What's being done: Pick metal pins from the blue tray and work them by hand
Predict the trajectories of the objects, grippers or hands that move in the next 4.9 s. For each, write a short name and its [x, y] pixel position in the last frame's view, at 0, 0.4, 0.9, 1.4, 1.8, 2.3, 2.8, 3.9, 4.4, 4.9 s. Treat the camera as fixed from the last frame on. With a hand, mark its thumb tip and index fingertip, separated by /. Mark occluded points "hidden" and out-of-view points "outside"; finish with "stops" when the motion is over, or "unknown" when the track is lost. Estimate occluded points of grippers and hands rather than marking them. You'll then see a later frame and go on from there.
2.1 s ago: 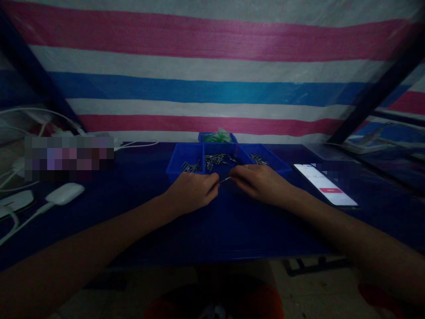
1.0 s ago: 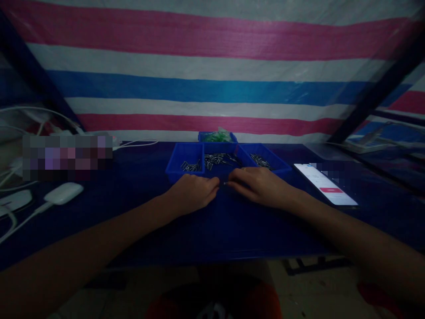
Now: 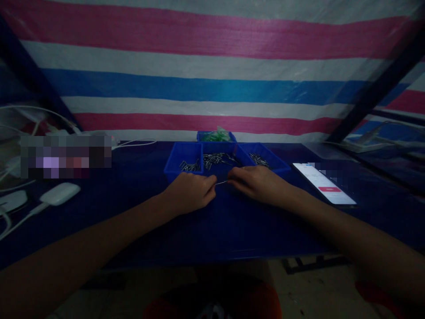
right hand: [231, 183]/[229, 181] [231, 188]/[228, 185] [232, 188]/[230, 187] [233, 183]/[231, 184] [234, 183]/[232, 183] [231, 194]/[230, 193] [231, 195]/[230, 192] [231, 185]/[234, 186] stops

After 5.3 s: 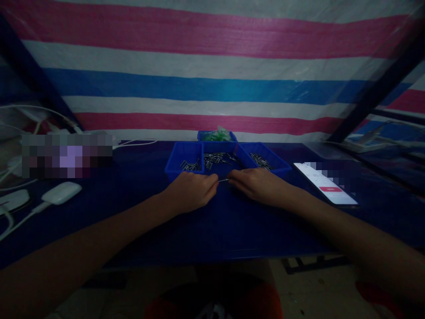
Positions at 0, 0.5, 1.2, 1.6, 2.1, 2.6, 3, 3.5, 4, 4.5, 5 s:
left hand: [217, 185]/[211, 187] [218, 187]/[212, 188] [222, 192]/[223, 189] [217, 192]/[216, 190] stops
right hand: [230, 184]/[230, 183] [231, 185]/[233, 187] [228, 190]/[231, 192] [229, 192]/[228, 188] [231, 185]/[235, 187] [231, 185]/[234, 188] [233, 185]/[233, 186] [234, 186]/[233, 187] [232, 183]/[235, 187] stops

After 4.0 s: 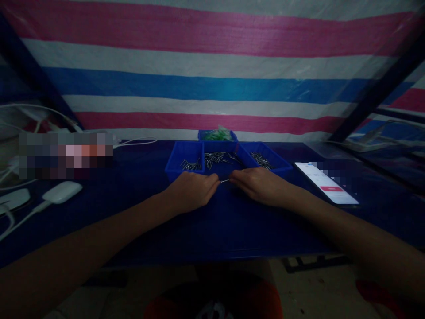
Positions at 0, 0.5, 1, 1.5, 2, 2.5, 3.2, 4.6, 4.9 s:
right hand: [232, 183]/[236, 186] [233, 185]/[236, 188] [235, 188]/[236, 189] [231, 185]/[237, 188] [231, 185]/[237, 189] [234, 190]/[236, 191] [232, 196]/[230, 195] [230, 177]/[221, 155] [221, 193]/[217, 176]

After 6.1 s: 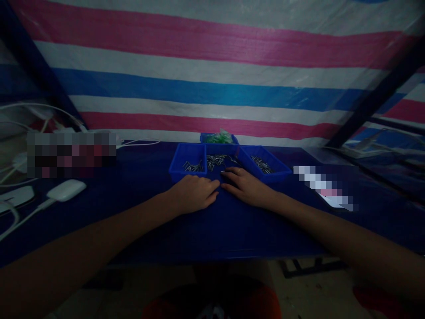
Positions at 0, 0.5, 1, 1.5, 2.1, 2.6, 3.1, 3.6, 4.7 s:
thin metal pin: [223, 171] [219, 188] [221, 189] [224, 188] [224, 192] [223, 194] [222, 197] [225, 195] [224, 191]
left hand: [217, 193]/[213, 191] [218, 192]/[214, 188] [217, 193]/[214, 192] [220, 191]/[216, 190] [222, 196]/[219, 194] [223, 198]/[221, 195] [224, 201]/[222, 199] [224, 200]/[219, 196] [224, 197]/[215, 194]
right hand: [223, 186]/[220, 173] [228, 196]/[220, 196] [230, 192]/[224, 188] [230, 194]/[229, 195] [231, 195]/[227, 196] [232, 194]/[226, 196] [235, 190]/[226, 194] [236, 188]/[228, 193] [228, 195]/[226, 195]

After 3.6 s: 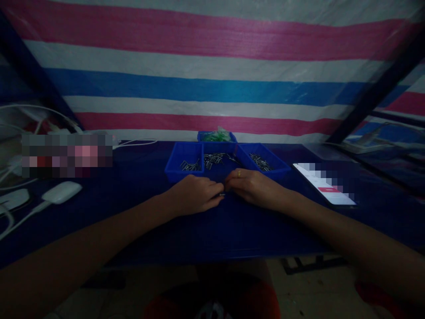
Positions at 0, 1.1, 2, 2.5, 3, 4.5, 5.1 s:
thin metal pin: [222, 194] [222, 190] [224, 186] [227, 190] hidden [223, 185] [224, 183]
left hand: [221, 199]/[217, 196] [222, 196]/[213, 193] [217, 190]/[214, 190] [225, 195]/[224, 190] [222, 197]/[223, 195] [220, 187]/[212, 189] [219, 187]/[216, 186]
right hand: [233, 187]/[226, 193] [226, 194]/[223, 194] [233, 187]/[232, 187] [230, 194]/[231, 195] [227, 195]/[229, 197] [229, 188]/[227, 188] [229, 186]/[229, 188]

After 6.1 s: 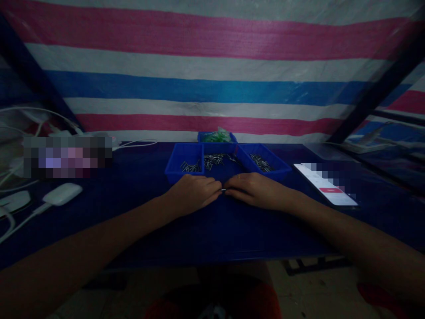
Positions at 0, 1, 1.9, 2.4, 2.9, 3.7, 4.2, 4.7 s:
thin metal pin: [223, 190] [226, 186] [224, 183] [223, 184] [223, 184] [221, 182] [226, 174] [242, 159]
left hand: [220, 194]/[214, 193] [219, 189]/[216, 190] [215, 188]/[212, 188] [215, 187]/[210, 188] [216, 187]/[211, 189] [214, 187]/[209, 189] [217, 188]/[208, 185] [215, 190]/[208, 189]
right hand: [228, 195]/[226, 195] [233, 190]/[233, 190] [229, 187]/[233, 188] [231, 188]/[229, 186] [230, 189]/[233, 190] [233, 193]/[228, 189] [234, 187]/[230, 184] [244, 162]/[244, 156]

